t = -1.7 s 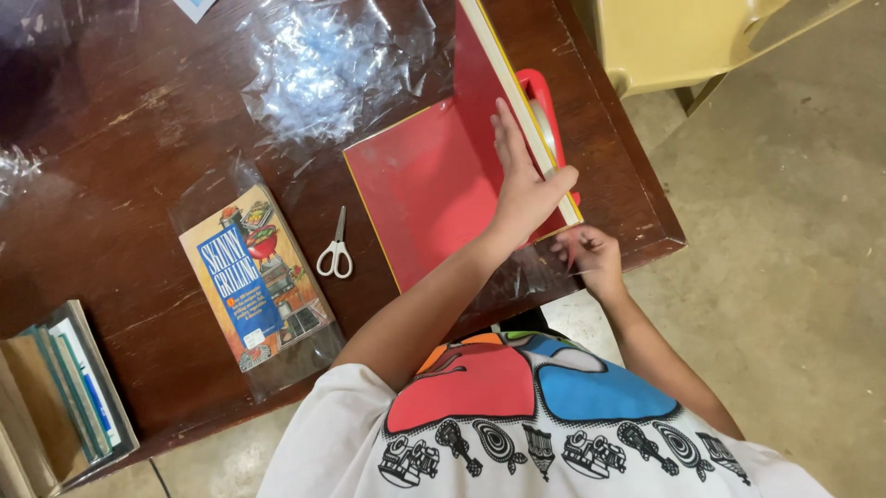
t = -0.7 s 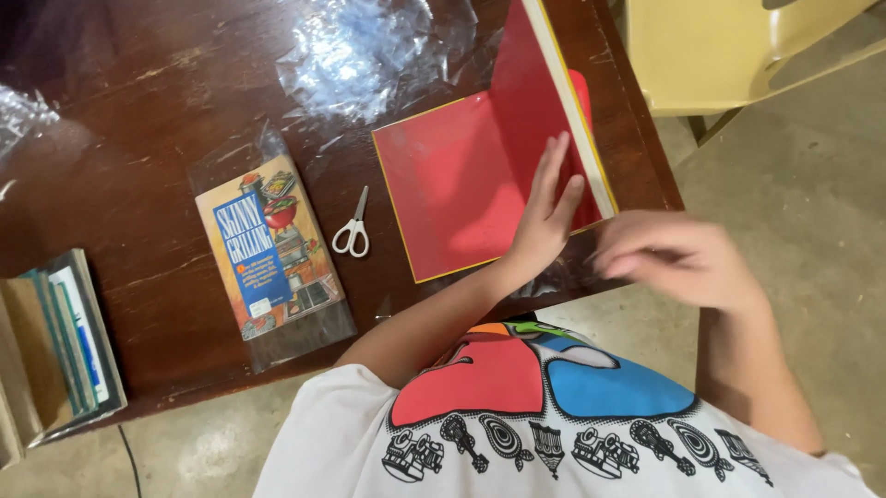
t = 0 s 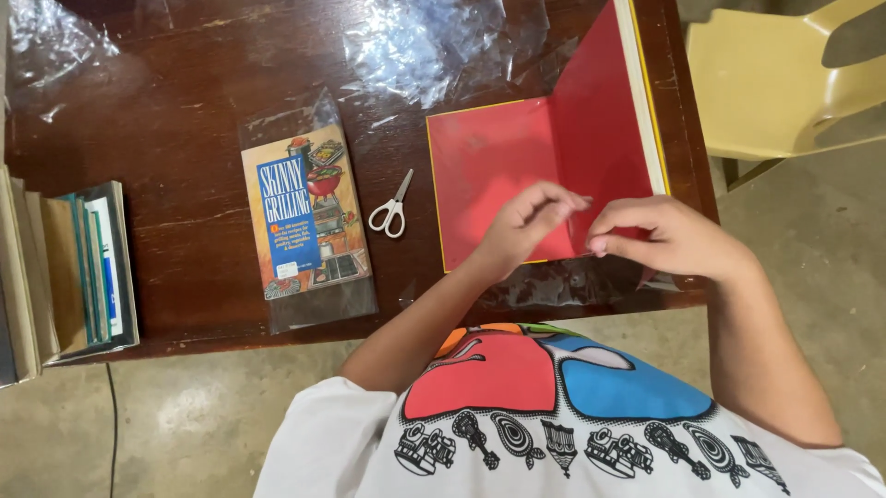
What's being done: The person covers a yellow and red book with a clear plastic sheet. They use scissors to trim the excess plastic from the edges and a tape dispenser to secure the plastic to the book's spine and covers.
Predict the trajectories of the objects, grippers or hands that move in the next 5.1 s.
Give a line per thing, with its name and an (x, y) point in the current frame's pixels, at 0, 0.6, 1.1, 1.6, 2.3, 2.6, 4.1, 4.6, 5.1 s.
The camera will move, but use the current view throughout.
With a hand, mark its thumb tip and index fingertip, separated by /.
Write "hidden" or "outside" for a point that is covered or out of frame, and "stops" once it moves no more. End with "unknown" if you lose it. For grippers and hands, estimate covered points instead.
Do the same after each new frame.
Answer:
strip of clear tape: (587, 224) (560, 209) (526, 227) (522, 228) (555, 213) (562, 205) (525, 165) (499, 230) (483, 247)
left hand: (563, 210)/(575, 208) (485, 317)/(498, 278) (496, 284)/(495, 277) (496, 303)/(485, 266) (478, 272)/(477, 258) (520, 300)/(514, 266) (564, 302)/(536, 247) (566, 306)/(539, 253) (565, 304)/(547, 268)
right hand: (604, 251)/(598, 251) (594, 213)/(591, 208) (542, 254)/(533, 224) (548, 262)/(527, 225) (541, 242)/(560, 209) (545, 239)/(568, 204) (532, 169)/(546, 168) (501, 228)/(504, 220) (486, 253)/(500, 237)

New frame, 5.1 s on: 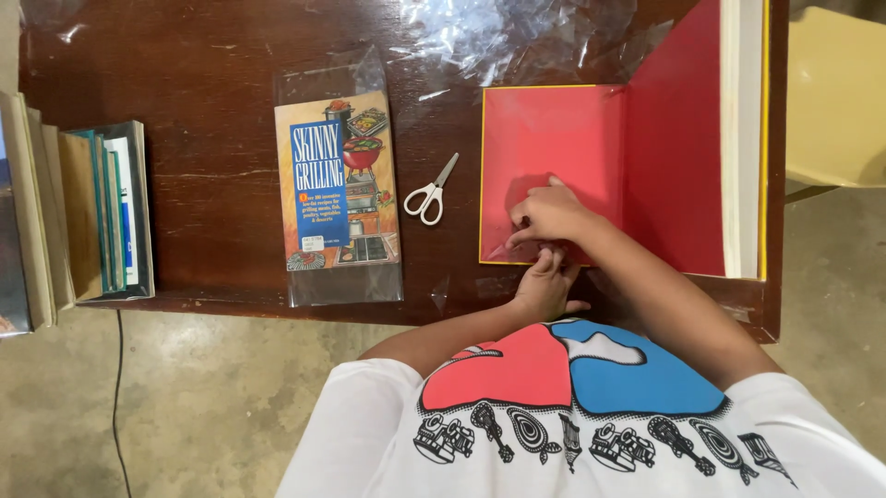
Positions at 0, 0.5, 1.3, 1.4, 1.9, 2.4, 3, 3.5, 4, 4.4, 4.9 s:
left hand: (585, 308)/(571, 268) (586, 306)/(570, 265) (585, 309)/(574, 260) (584, 308)/(572, 261) (583, 309)/(563, 261) (523, 308)/(520, 252) (571, 297)/(584, 262) (585, 245)/(590, 212) (588, 254)/(633, 212) (597, 260)/(633, 210) (592, 229)/(626, 190)
right hand: (512, 246)/(529, 231) (511, 243)/(527, 228) (511, 242)/(525, 218) (511, 244)/(530, 211) (527, 223)/(546, 196) (533, 227)/(557, 185) (692, 194)/(729, 128) (692, 199)/(704, 143) (587, 303)/(588, 280) (612, 302)/(606, 297) (579, 318)/(583, 302)

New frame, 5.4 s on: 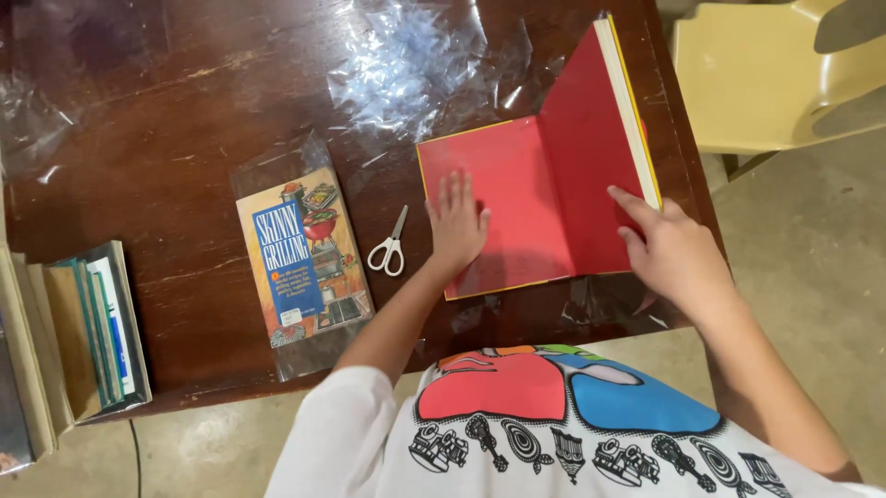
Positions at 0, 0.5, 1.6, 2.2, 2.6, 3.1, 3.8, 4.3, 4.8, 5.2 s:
yellow and red hardcover book in clear plastic: (551, 187) (553, 192) (548, 190) (551, 195) (550, 194) (538, 175) (510, 186) (589, 190) stops
left hand: (485, 208)/(463, 175) (528, 133)/(525, 121) (529, 103)/(513, 76) (455, 195)/(423, 177) (437, 158)/(445, 147) (568, 198)/(518, 155) (458, 155)/(484, 112) (605, 150)/(570, 126) (600, 151)/(571, 110) (586, 156)/(562, 112)
right hand: (632, 235)/(616, 189) (628, 254)/(610, 218) (621, 247)/(603, 228) (634, 250)/(618, 227) (635, 257)/(627, 187) (549, 296)/(559, 239) (520, 183)/(544, 156) (602, 208)/(620, 189) (606, 189)/(620, 187) (595, 192)/(611, 198)

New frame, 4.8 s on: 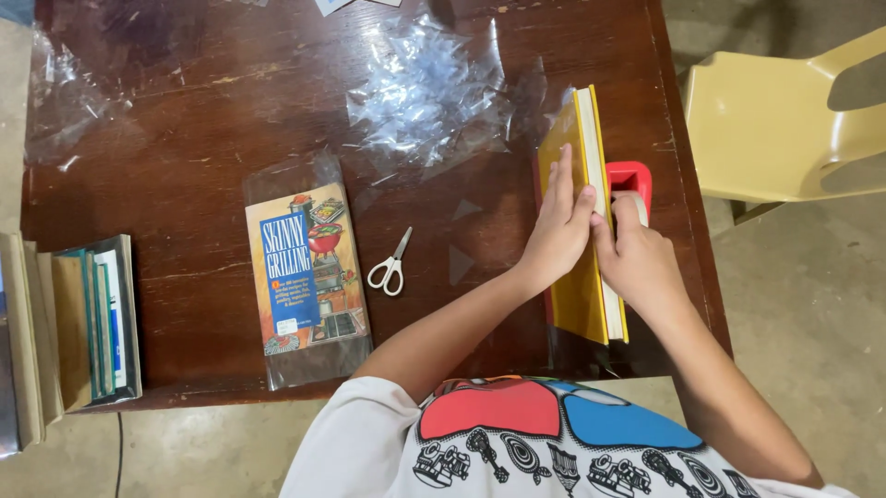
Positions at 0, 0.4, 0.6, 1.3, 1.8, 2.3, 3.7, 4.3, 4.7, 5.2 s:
yellow and red hardcover book in clear plastic: (583, 219) (576, 220) (572, 223) (536, 252) (536, 251) (544, 249) (566, 264) stops
white-handled scissors: (392, 263) (392, 263) (392, 263) (377, 252) (380, 248) (432, 269) (507, 204) (484, 207) (472, 209) (463, 219)
left hand: (589, 184)/(566, 142) (576, 187)/(556, 144) (543, 189)/(532, 155) (413, 267)/(396, 256) (384, 255)/(377, 255) (436, 258)/(430, 262) (465, 217)/(462, 189) (465, 210)/(467, 205) (464, 207)/(464, 202) (465, 192)/(465, 188)
right hand: (594, 220)/(608, 218) (583, 222)/(599, 229) (581, 225)/(605, 222) (632, 245)/(666, 236) (640, 227)/(682, 195) (615, 223)/(636, 174) (512, 220)/(518, 210) (497, 224)/(495, 207) (480, 225)/(478, 207) (481, 225)/(474, 211)

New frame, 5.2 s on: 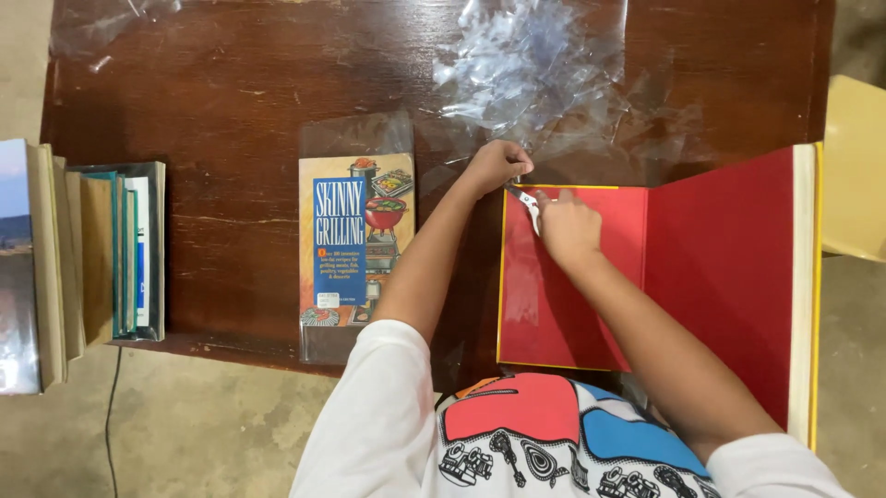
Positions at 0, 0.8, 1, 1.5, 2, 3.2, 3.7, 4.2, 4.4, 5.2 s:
white-handled scissors: (529, 203) (575, 224) (591, 251) (577, 334) (583, 334) (573, 366) (556, 365) (537, 367) (536, 346) (481, 255)
left hand: (531, 171)/(531, 166) (504, 170)/(510, 140) (558, 256)/(558, 216) (533, 342)/(549, 324) (542, 335)/(537, 306) (529, 356)/(534, 352) (531, 361)/(536, 357) (521, 373)/(528, 366) (478, 334)/(474, 327) (472, 260)/(469, 244)
right hand: (544, 211)/(537, 195) (571, 232)/(576, 212) (588, 256)/(592, 217) (581, 336)/(568, 307) (592, 331)/(580, 300) (573, 357)/(572, 331) (561, 357)/(556, 332) (538, 363)/(531, 335) (552, 337)/(540, 321) (491, 260)/(486, 250)

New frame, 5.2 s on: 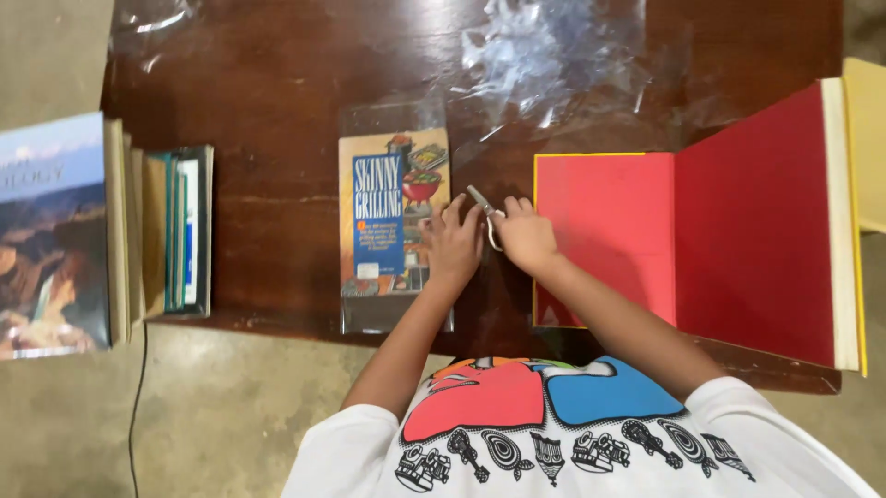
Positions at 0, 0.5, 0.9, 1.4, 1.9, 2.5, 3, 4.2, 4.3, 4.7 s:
yellow and red hardcover book in clear plastic: (685, 238) (701, 228) (688, 217) (697, 224) (691, 220) (678, 229) (688, 221) (672, 219) stops
strip of clear tape: hidden hidden hidden (706, 263) (714, 316) (689, 323) (844, 139) (754, 87) (649, 63) (573, 149)
left hand: (481, 225)/(478, 208) (687, 225)/(664, 173) (729, 238)/(666, 157) (741, 254)/(690, 156) (749, 247)/(692, 152) (744, 259)/(690, 164) (745, 250)/(735, 200) (565, 181)/(573, 168) (564, 190)/(568, 172) (576, 188)/(574, 182)
right hand: (501, 228)/(496, 219) (733, 238)/(787, 179) (743, 299)/(729, 283) (708, 279)/(707, 283) (714, 335)/(714, 337) (682, 331)/(683, 333) (806, 201)/outside (795, 125)/(797, 72) (681, 98)/(661, 56) (599, 180)/(584, 143)

